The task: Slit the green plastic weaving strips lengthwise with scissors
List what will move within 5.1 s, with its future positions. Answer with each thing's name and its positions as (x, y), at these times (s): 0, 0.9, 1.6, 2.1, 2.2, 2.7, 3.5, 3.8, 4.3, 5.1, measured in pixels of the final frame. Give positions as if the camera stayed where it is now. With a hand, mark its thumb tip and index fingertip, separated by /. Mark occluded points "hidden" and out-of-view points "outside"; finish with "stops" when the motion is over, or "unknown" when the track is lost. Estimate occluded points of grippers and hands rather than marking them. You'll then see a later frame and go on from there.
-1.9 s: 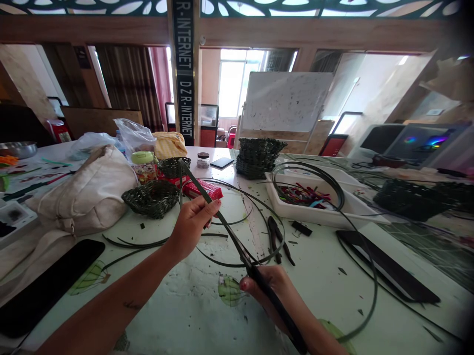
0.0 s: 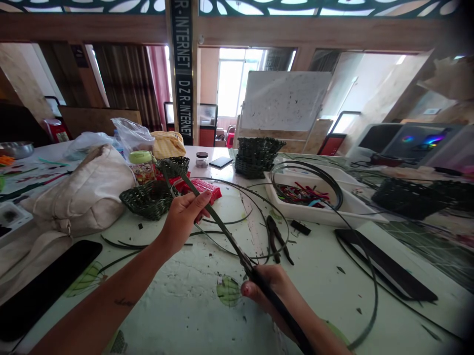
left hand: (209, 193)/(208, 210) (219, 202)/(216, 225) (219, 203)/(213, 223) (222, 209)/(219, 230) (222, 209)/(218, 230) (200, 187)/(198, 200) (209, 195)/(207, 211) (209, 194)/(205, 213) (217, 202)/(208, 224) (199, 184)/(197, 199)
right hand: (236, 283)/(265, 293) (239, 284)/(267, 294) (233, 277)/(262, 287) (236, 276)/(262, 289) (235, 273)/(262, 288) (234, 281)/(263, 290) (237, 282)/(265, 295) (235, 280)/(263, 295) (239, 288)/(265, 297) (234, 287)/(268, 294)

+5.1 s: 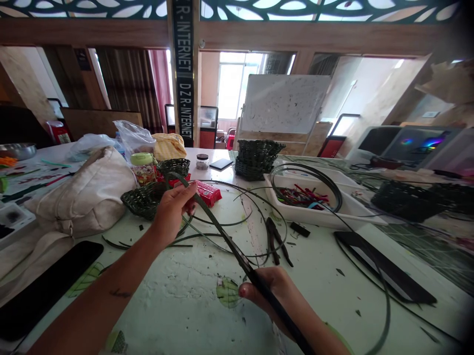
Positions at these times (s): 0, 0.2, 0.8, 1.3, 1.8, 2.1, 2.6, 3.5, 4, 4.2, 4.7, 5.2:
long green plastic weaving strip: (208, 212) (211, 215) (214, 217) (214, 216) (220, 224) (220, 223) (217, 219) (212, 217) (210, 217) (209, 215) (215, 222) (213, 221)
left hand: (200, 187)/(197, 201) (205, 191)/(198, 205) (210, 198)/(203, 216) (208, 196)/(199, 214) (220, 209)/(209, 227) (220, 208)/(211, 227) (215, 201)/(210, 218) (204, 192)/(207, 204) (201, 192)/(203, 204) (201, 192)/(201, 203) (209, 201)/(209, 215) (208, 201)/(210, 213)
right hand: (234, 288)/(267, 296) (235, 284)/(263, 295) (237, 289)/(266, 298) (234, 283)/(265, 296) (238, 285)/(263, 296) (236, 282)/(263, 295) (232, 280)/(263, 289) (239, 288)/(264, 297) (233, 281)/(264, 289) (232, 278)/(262, 289) (241, 286)/(266, 294) (233, 281)/(262, 290)

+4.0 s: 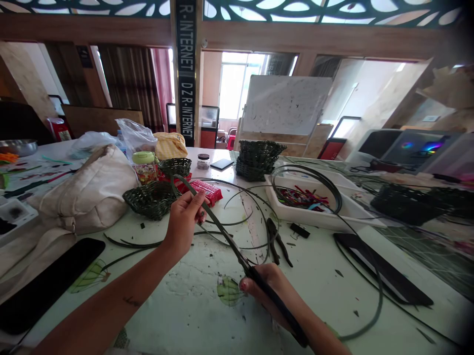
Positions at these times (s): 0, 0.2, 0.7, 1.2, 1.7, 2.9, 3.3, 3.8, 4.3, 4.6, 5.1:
long green plastic weaving strip: (213, 216) (212, 214) (217, 221) (216, 220) (209, 212) (212, 216) (216, 220) (213, 219) (217, 226) (217, 226) (208, 216)
left hand: (205, 191)/(206, 203) (204, 191)/(204, 202) (212, 200)/(212, 214) (211, 200)/(213, 212) (200, 183)/(201, 192) (205, 192)/(208, 202) (211, 200)/(215, 210) (208, 198)/(212, 208) (214, 205)/(218, 216) (214, 205)/(217, 215) (202, 190)/(209, 202)
right hand: (234, 279)/(265, 288) (234, 276)/(262, 287) (243, 283)/(266, 292) (234, 279)/(263, 288) (234, 279)/(263, 287) (230, 283)/(263, 291) (239, 285)/(266, 298) (232, 280)/(263, 293) (235, 286)/(266, 297) (233, 283)/(263, 296) (228, 282)/(259, 292)

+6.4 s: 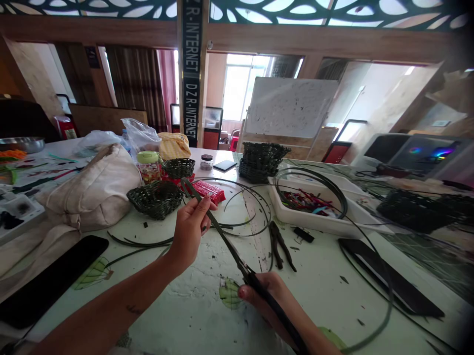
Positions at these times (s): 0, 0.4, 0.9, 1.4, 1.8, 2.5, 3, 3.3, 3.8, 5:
long green plastic weaving strip: (214, 220) (213, 220) (220, 228) (218, 226) (216, 226) (219, 232) (208, 218) (208, 222) (212, 224) (216, 230)
left hand: (210, 196)/(215, 210) (210, 196)/(213, 209) (218, 206)/(222, 220) (217, 205)/(221, 218) (214, 206)/(220, 219) (216, 213)/(223, 222) (200, 189)/(208, 197) (199, 195)/(208, 206) (205, 202)/(215, 211) (211, 208)/(221, 219)
right hand: (233, 286)/(263, 299) (232, 284)/(263, 297) (240, 286)/(264, 305) (230, 288)/(263, 298) (230, 289)/(263, 298) (229, 291)/(265, 301) (228, 293)/(264, 299) (231, 296)/(264, 301) (236, 295)/(264, 307) (232, 298)/(264, 305)

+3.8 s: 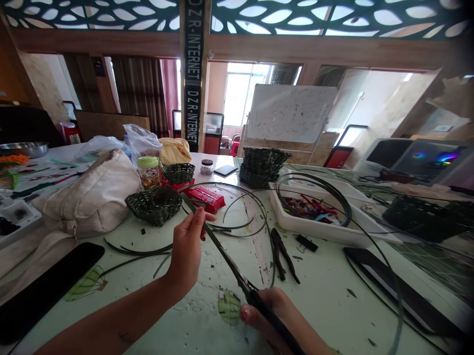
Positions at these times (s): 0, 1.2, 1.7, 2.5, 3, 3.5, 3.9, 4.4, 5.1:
long green plastic weaving strip: (210, 233) (214, 239) (213, 237) (217, 244) (219, 241) (216, 233) (218, 239) (215, 236) (221, 243)
left hand: (203, 209)/(213, 219) (209, 215)/(219, 227) (207, 215)/(217, 225) (212, 224)/(223, 233) (211, 214)/(221, 221) (209, 208)/(217, 216) (213, 214)/(220, 220) (210, 213)/(217, 218) (216, 223)/(224, 227)
right hand: (235, 310)/(266, 324) (230, 314)/(265, 322) (227, 308)/(265, 317) (230, 311)/(267, 320) (229, 303)/(265, 315) (234, 303)/(267, 317) (237, 312)/(266, 326) (230, 302)/(264, 317) (234, 306)/(266, 320)

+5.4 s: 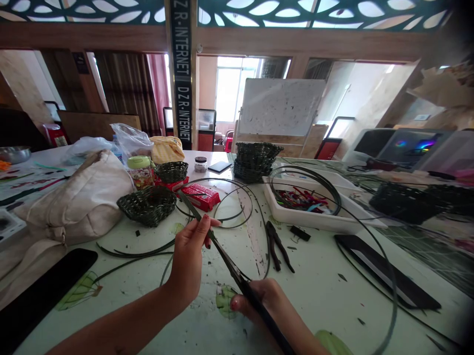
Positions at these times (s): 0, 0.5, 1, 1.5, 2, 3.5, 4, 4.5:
black-handled scissors: (246, 289) (245, 292) (251, 302) (247, 293) (249, 293) hidden (263, 266) (261, 269)
long green plastic weaving strip: (213, 239) (203, 228) (210, 238) (208, 235) (213, 238) (245, 212) (244, 210) (241, 216)
left hand: (208, 216)/(217, 222) (194, 199)/(203, 205) (201, 210)/(210, 217) (200, 209)/(210, 217) (205, 215)/(215, 222) (249, 199)/(257, 209) (249, 196)/(257, 206) (245, 204)/(251, 210)
right hand: (226, 300)/(260, 308) (228, 302)/(258, 309) (228, 309)/(262, 315) (227, 302)/(261, 311) (227, 304)/(262, 312) unknown

